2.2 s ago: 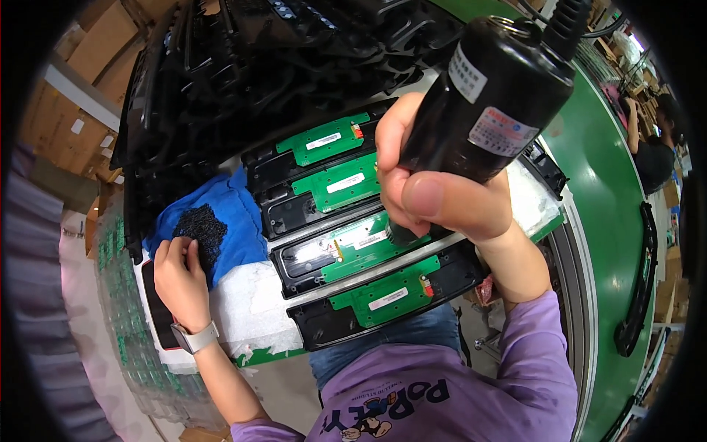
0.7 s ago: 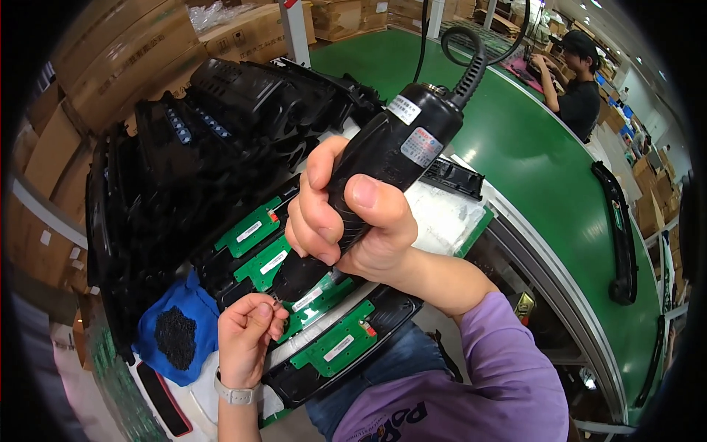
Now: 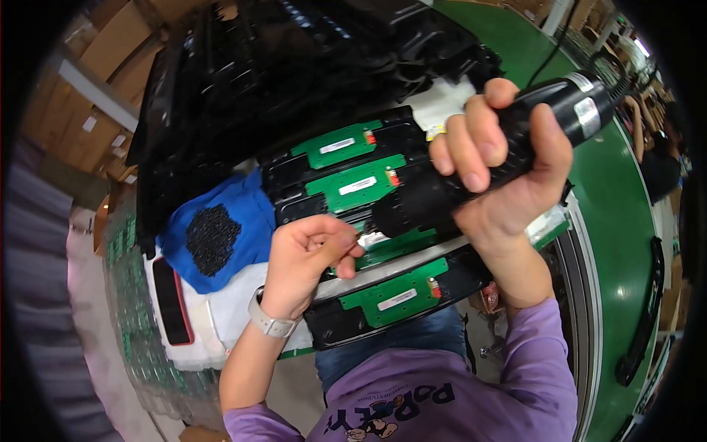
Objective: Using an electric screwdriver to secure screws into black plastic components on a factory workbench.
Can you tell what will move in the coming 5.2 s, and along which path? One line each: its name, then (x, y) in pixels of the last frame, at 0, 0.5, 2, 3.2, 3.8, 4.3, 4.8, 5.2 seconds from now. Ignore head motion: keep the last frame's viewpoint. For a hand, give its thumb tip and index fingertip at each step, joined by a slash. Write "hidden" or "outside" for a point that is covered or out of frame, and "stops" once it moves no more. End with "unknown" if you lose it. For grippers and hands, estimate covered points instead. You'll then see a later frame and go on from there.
black corded electric screwdriver: (492, 155) (487, 156) (497, 172) (366, 135) (411, 132) (447, 137) (439, 133) (416, 160)
left hand: (352, 234)/(357, 235) (336, 230)/(338, 234) (343, 234)/(349, 236) (273, 201)/(292, 202) (319, 219)/(319, 214) (335, 232)/(334, 233) (347, 245)/(339, 225) (349, 248)/(342, 236)
right hand: (548, 103)/(509, 92) (497, 181)/(436, 146) (600, 156)/(526, 113) (310, 179)/(320, 161) (406, 132)/(359, 125) (511, 72)/(449, 65) (442, 128)/(387, 130) (347, 237)/(350, 186)

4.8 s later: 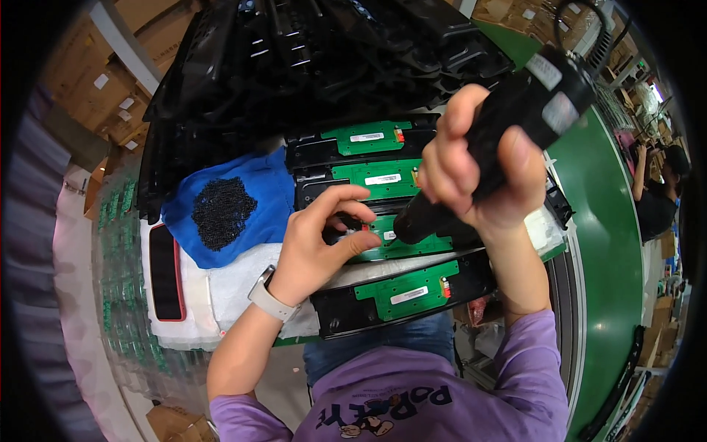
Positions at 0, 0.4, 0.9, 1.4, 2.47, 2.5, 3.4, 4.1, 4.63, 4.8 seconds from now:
black corded electric screwdriver: (503, 138) (483, 156) (449, 197) (503, 157) (530, 164) (532, 165) (518, 168) (512, 181) (509, 177) (484, 188)
left hand: (374, 232)/(368, 212) (371, 237)/(366, 224) (369, 237)/(366, 226) (223, 202)/(214, 203) (320, 200)/(333, 207) (322, 201)/(335, 209) (349, 229)/(350, 229) (351, 230)/(356, 225) (338, 222)/(345, 222) (341, 220)/(348, 221)
right hand: (507, 135)/(458, 127) (419, 212)/(410, 170) (383, 262)/(379, 207) (558, 167)/(501, 127) (624, 163)/(557, 99) (625, 168)/(559, 104) (608, 162)/(542, 108) (603, 180)/(540, 124) (544, 211)/(462, 151) (431, 253)/(417, 195)

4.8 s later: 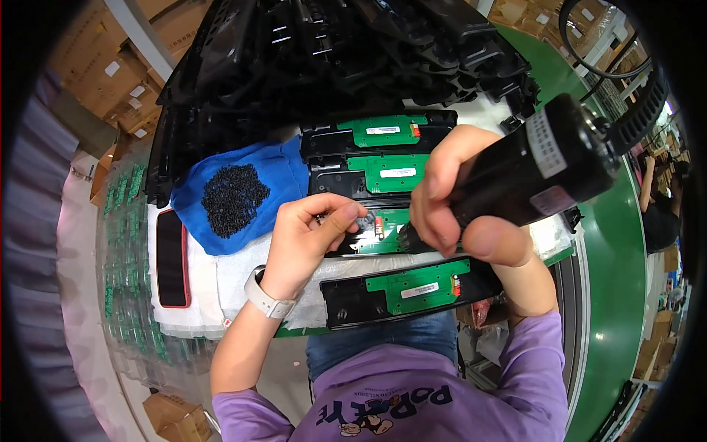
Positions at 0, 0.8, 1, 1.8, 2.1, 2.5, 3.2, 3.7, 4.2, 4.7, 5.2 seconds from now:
black corded electric screwdriver: (508, 179) (461, 253) (488, 195) (485, 162) (453, 183) (436, 207) (435, 221) (529, 163) (518, 172) (558, 162) (578, 187)
left hand: (356, 210)/(362, 212) (362, 202)/(375, 199) (361, 201)/(375, 197) (356, 212)/(362, 199) (309, 183)/(325, 177) (318, 184)/(339, 190) (346, 196)/(350, 200) (365, 220)/(363, 221) (369, 232)/(371, 231) (317, 191)/(335, 191) (310, 186)/(328, 189)
right hand: (455, 241)/(443, 183) (458, 290)/(442, 227) (563, 185)/(515, 145) (574, 121)/(509, 91) (422, 228)/(399, 170) (387, 279)/(377, 199) (359, 305)/(360, 241) (622, 155)/(568, 105) (602, 169)/(543, 115) (579, 155)/(530, 130) (552, 212)/(532, 179)

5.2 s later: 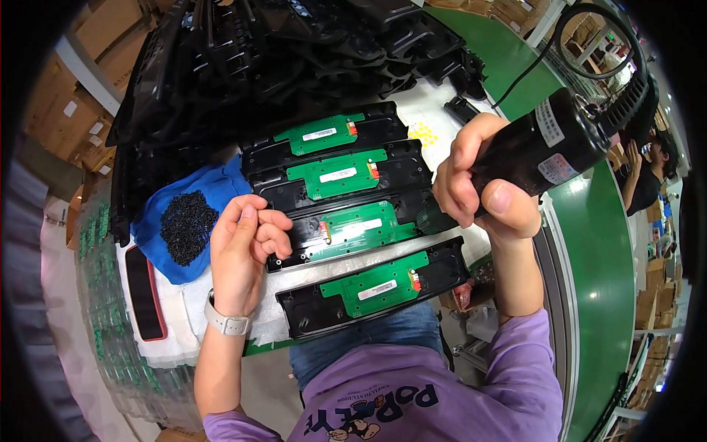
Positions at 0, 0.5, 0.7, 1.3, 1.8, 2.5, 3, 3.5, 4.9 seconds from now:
black corded electric screwdriver: (519, 157) (519, 186) (516, 187) (483, 222) (472, 218) (446, 220) (420, 211) (464, 217) (466, 212)
left hand: (249, 204)/(267, 204) (271, 216)/(280, 216) (274, 219)/(278, 211) (311, 241)/(312, 253) (326, 254)/(324, 256) (299, 224)/(315, 224) (308, 229)/(322, 237) (316, 236)/(320, 234) (329, 251)/(336, 250)
right hand: (490, 190)/(465, 157) (467, 221)/(463, 192) (469, 216)/(463, 186) (598, 217)/(531, 143) (583, 195)/(512, 145) (414, 273)/(384, 204) (334, 291)/(349, 238) (509, 247)/(429, 183) (548, 177)/(488, 145)

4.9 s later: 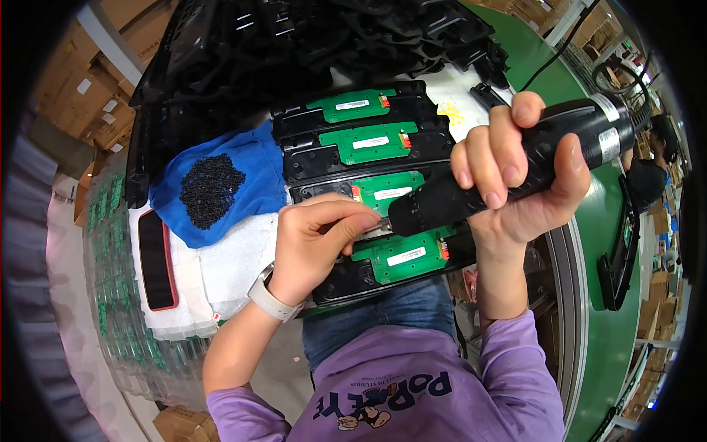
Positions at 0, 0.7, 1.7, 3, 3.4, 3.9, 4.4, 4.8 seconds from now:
black corded electric screwdriver: (511, 166) (502, 202) (512, 172) (527, 159) (543, 180) (521, 172) (531, 180) (553, 194)
left hand: (364, 214)/(371, 214) (371, 217)/(378, 208) (372, 229)/(378, 215) (356, 202)/(367, 210) (360, 210)/(364, 208) (370, 224)/(371, 222) (365, 224)/(363, 200) (330, 190)/(345, 180)
right hand: (578, 140)/(531, 106) (416, 275)/(427, 210) (588, 151)/(546, 113) (459, 196)/(461, 169) (602, 200)/(566, 151) (585, 164)/(552, 123) (588, 158)/(549, 127) (541, 224)/(511, 174)

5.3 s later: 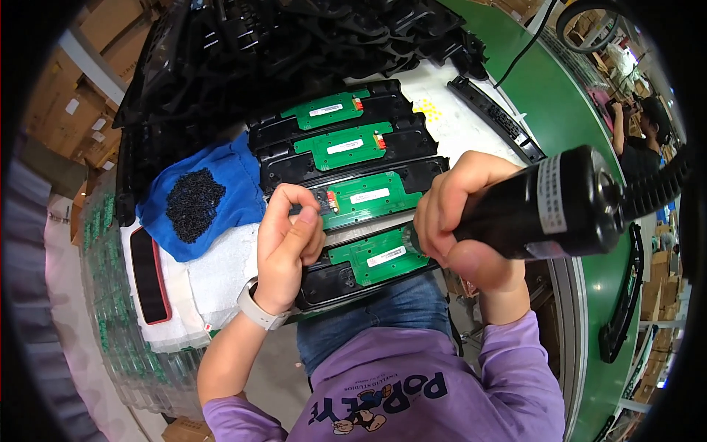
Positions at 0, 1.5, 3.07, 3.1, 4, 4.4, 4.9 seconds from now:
black corded electric screwdriver: (514, 213) (485, 175) (341, 237) (341, 232) (442, 163) (446, 181) (470, 207)
left hand: (310, 203)/(316, 210) (349, 237)/(349, 238) (189, 189)/(187, 188) (191, 184)/(188, 185) (286, 198)/(296, 194) (296, 207)/(306, 205) (322, 219)/(328, 212)
right hand: (440, 255)/(455, 206) (591, 154)/(524, 101) (324, 253)/(327, 201) (324, 250)/(327, 198) (568, 154)/(500, 91) (566, 180)/(501, 114) (567, 212)/(482, 145)

